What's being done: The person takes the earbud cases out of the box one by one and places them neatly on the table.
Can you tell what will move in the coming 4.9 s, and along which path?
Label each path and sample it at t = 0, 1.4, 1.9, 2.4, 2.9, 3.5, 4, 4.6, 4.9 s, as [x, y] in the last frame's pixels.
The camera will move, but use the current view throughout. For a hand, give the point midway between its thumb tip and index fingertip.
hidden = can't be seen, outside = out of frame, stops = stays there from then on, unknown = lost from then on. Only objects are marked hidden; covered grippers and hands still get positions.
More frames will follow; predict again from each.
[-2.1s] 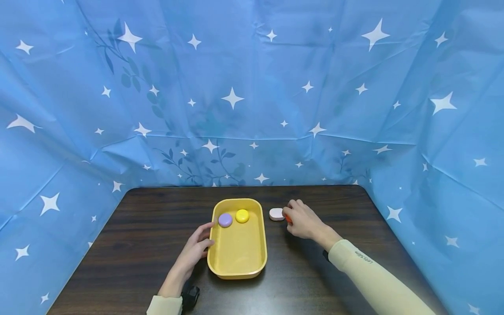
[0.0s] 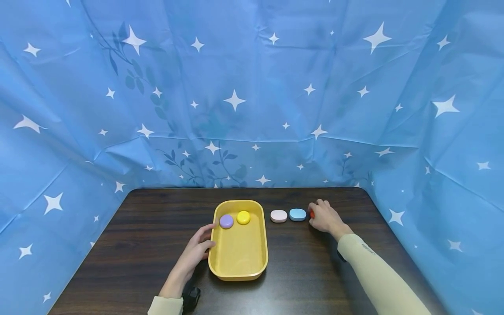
right hand: [315, 217] [305, 207] [295, 206] [287, 211] [277, 216] [264, 218] [255, 218] [248, 218] [246, 218]

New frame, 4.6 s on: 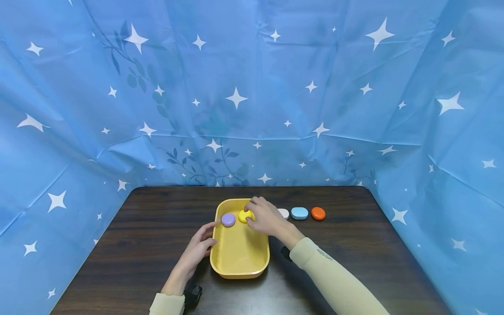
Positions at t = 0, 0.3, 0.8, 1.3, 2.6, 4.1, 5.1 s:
yellow earbud case: [245, 216] [245, 216] [245, 216] [245, 216] [239, 220] [239, 227] hidden
right hand: [249, 217] [248, 217] [244, 217] [243, 219] [242, 223] [241, 232] [242, 230]

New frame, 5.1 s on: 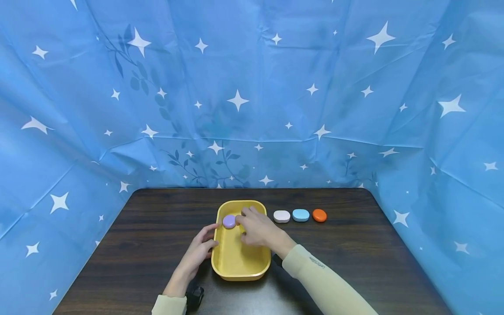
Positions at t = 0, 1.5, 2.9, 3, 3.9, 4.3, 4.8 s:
yellow earbud case: hidden hidden [285, 211] [287, 211] [304, 211] [314, 212] [324, 213]
right hand: [243, 232] [262, 219] [286, 214] [289, 214] [307, 213] [316, 214] [326, 216]

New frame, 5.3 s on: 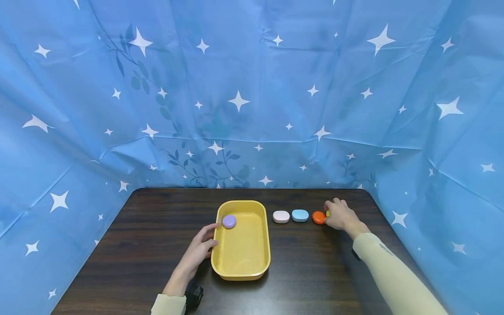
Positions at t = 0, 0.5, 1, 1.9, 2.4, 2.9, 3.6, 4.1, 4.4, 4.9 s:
right hand: [331, 217] [332, 219] [332, 219] [330, 207] [323, 202] [315, 202] [301, 203] [289, 206] [284, 208] [278, 211]

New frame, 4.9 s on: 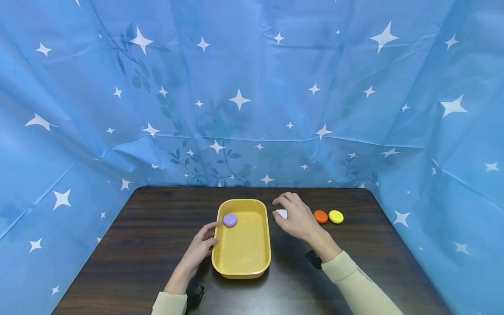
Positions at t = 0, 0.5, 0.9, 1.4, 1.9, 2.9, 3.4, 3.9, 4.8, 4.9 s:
right hand: [278, 210] [266, 213] [258, 212] [249, 210] [242, 209] [233, 210] [230, 214] [228, 219] [229, 226] [230, 227]

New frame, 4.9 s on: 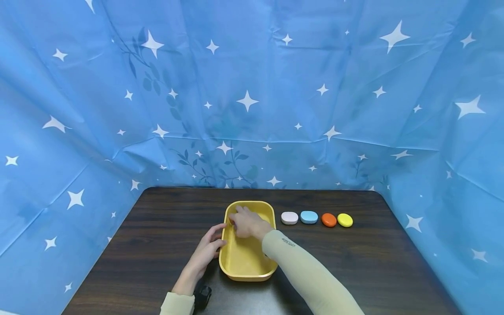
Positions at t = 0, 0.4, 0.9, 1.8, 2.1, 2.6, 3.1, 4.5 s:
purple earbud case: [235, 226] [236, 226] [237, 223] [240, 216] [242, 214] [249, 212] [257, 212] [289, 211]
right hand: [237, 229] [239, 229] [240, 224] [242, 218] [243, 217] [250, 215] [258, 215] [288, 214]

